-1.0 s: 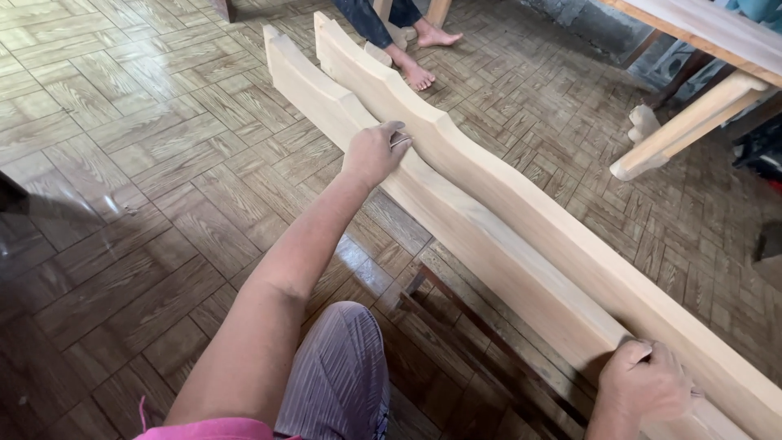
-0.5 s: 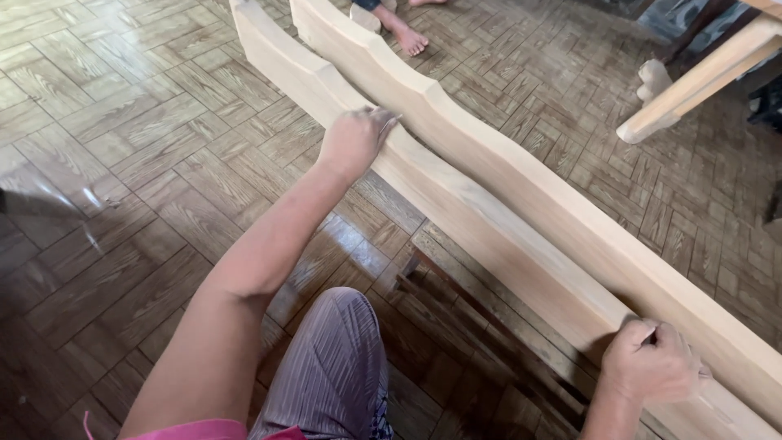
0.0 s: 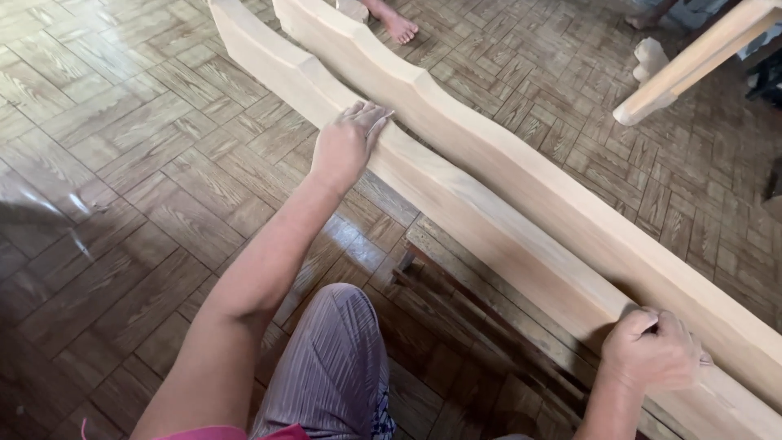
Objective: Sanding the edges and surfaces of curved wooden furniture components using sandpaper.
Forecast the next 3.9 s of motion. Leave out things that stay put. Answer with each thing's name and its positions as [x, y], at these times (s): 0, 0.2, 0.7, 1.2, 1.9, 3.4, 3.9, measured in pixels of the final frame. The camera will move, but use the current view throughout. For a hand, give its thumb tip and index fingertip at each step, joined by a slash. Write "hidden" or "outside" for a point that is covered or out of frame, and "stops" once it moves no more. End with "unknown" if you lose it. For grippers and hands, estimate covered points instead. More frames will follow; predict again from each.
left hand: [387, 123]/[386, 109] [393, 104]/[387, 110] [391, 121]/[391, 111] [389, 130]/[395, 117] [385, 139]/[391, 121] [387, 111]/[381, 113] [383, 128]/[387, 129]

